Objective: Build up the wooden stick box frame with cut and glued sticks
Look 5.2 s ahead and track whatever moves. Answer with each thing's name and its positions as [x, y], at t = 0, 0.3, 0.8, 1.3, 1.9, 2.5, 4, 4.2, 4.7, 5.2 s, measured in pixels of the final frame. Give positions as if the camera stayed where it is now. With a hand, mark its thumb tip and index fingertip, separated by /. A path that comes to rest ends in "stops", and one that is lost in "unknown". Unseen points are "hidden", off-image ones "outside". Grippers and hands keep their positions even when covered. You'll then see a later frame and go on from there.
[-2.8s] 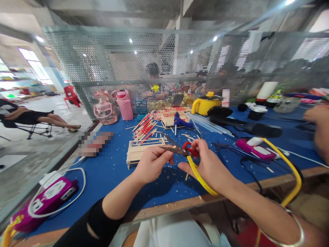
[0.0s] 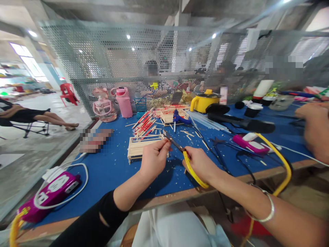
scissors with red and yellow handles: [186, 156] [188, 158] [190, 157] [185, 149] [186, 152] [184, 153] [201, 155] [195, 151] [192, 151] [192, 151]
wooden stick box frame: [145, 148] [145, 148] [145, 148] [145, 148] [145, 148] [145, 148] [145, 148] [145, 148] [145, 148] [151, 144]
long wooden stick: [166, 139] [171, 146] [176, 149] [168, 140] [169, 144] [169, 145] [174, 145] [178, 154] [165, 140] [158, 135]
left hand: [170, 143]/[173, 149] [173, 146]/[177, 154] [176, 148]/[178, 155] [169, 139]/[172, 139] [172, 144]/[173, 143] [173, 144]/[173, 143] [173, 149]/[178, 146] [175, 155]/[181, 150] [165, 140]/[163, 121] [140, 140]/[138, 146]
right hand: [187, 160]/[186, 161] [188, 161]/[185, 156] [189, 160]/[189, 161] [176, 154]/[183, 146] [174, 159]/[182, 150] [173, 158]/[180, 149] [192, 157]/[207, 158] [191, 154]/[204, 154] [170, 140]/[175, 148] [171, 133]/[173, 135]

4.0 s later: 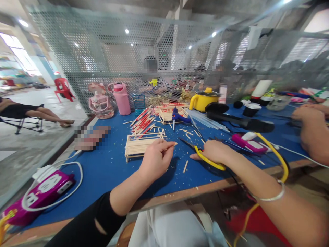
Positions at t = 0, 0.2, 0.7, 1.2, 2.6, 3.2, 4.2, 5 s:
scissors with red and yellow handles: [200, 154] [194, 150] [189, 146] stops
wooden stick box frame: [144, 146] [144, 146] [144, 146] [150, 144] [156, 140] stops
long wooden stick: [174, 144] [178, 153] [165, 138] [157, 133] [154, 137] stops
left hand: [173, 147]/[178, 145] [174, 154]/[181, 149] [165, 138]/[163, 119] [139, 138]/[136, 144] [143, 135]/[145, 137] [143, 137]/[143, 142] [141, 140]/[142, 141] [140, 138]/[142, 141]
right hand: [191, 156]/[207, 158] [191, 153]/[203, 153] [169, 139]/[175, 147] [171, 131]/[172, 133] [170, 135]/[167, 136] [171, 136]/[176, 133] [170, 133]/[172, 136] [174, 130]/[172, 133]

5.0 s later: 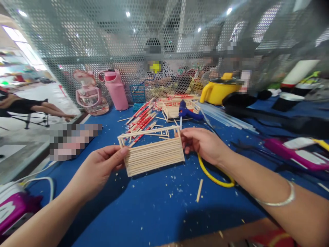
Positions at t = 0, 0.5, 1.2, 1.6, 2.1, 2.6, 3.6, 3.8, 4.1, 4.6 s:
wooden stick box frame: [153, 151] [153, 151] [152, 151] [153, 153] [154, 152] [154, 153] [160, 155] stops
blue hot glue gun: [188, 113] [188, 113] [188, 113] [187, 113] [186, 108] [189, 113] [259, 173] [251, 170] [245, 169] [247, 171]
left hand: [129, 148]/[135, 150] [128, 146]/[135, 148] [132, 150]/[135, 146] [136, 156]/[136, 147] [137, 159]/[138, 149] [139, 160]/[139, 149] [139, 164]/[140, 153] [137, 165]/[139, 154] stops
right hand: [181, 135]/[177, 138] [176, 135]/[176, 141] [202, 104]/[196, 112] [199, 118]/[194, 109] [192, 113]/[189, 106] [193, 122]/[189, 112] [261, 191]/[245, 159] [258, 188]/[243, 167] [251, 187]/[243, 177] [255, 191]/[240, 172]

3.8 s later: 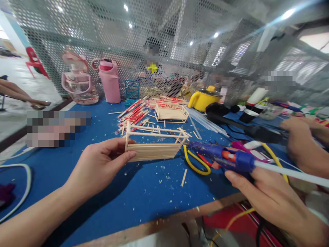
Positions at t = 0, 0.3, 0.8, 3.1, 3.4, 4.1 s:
wooden stick box frame: [155, 145] [155, 145] [155, 146] [150, 140] stops
blue hot glue gun: [224, 156] [220, 155] [221, 157] [176, 142] [178, 125] [179, 112]
left hand: [135, 152]/[135, 144] [135, 152]/[135, 144] [135, 153]/[135, 145] [136, 149]/[131, 125] [136, 149]/[131, 125] [133, 145]/[127, 132]
right hand: [226, 169]/[218, 156] [222, 168]/[217, 163] [225, 171]/[216, 159] [183, 158]/[177, 160] unknown

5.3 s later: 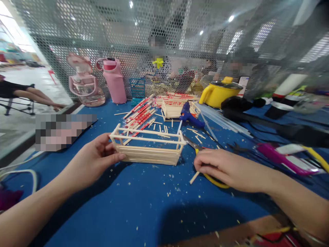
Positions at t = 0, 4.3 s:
wooden stick box frame: [149, 148] [155, 150]
left hand: [128, 153]/[127, 140] [75, 144]/[65, 126]

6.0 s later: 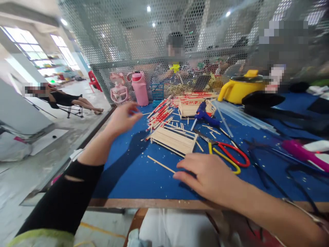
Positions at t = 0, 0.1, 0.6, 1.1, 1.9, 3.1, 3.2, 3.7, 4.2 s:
long wooden stick: [164, 167] [164, 167] [164, 167] [164, 167] [173, 125] [164, 136] [165, 136] [165, 135] [171, 136]
left hand: [140, 107]/[135, 105] [146, 108]/[142, 112] [194, 187]/[197, 197] unknown
right hand: [179, 168]/[185, 173] [173, 167]/[182, 175] [184, 162]/[185, 124] [193, 173]/[181, 164] [194, 134]/[191, 137] [183, 140]/[179, 139] [183, 140]/[178, 139] [185, 140]/[179, 139] [193, 134]/[189, 130]

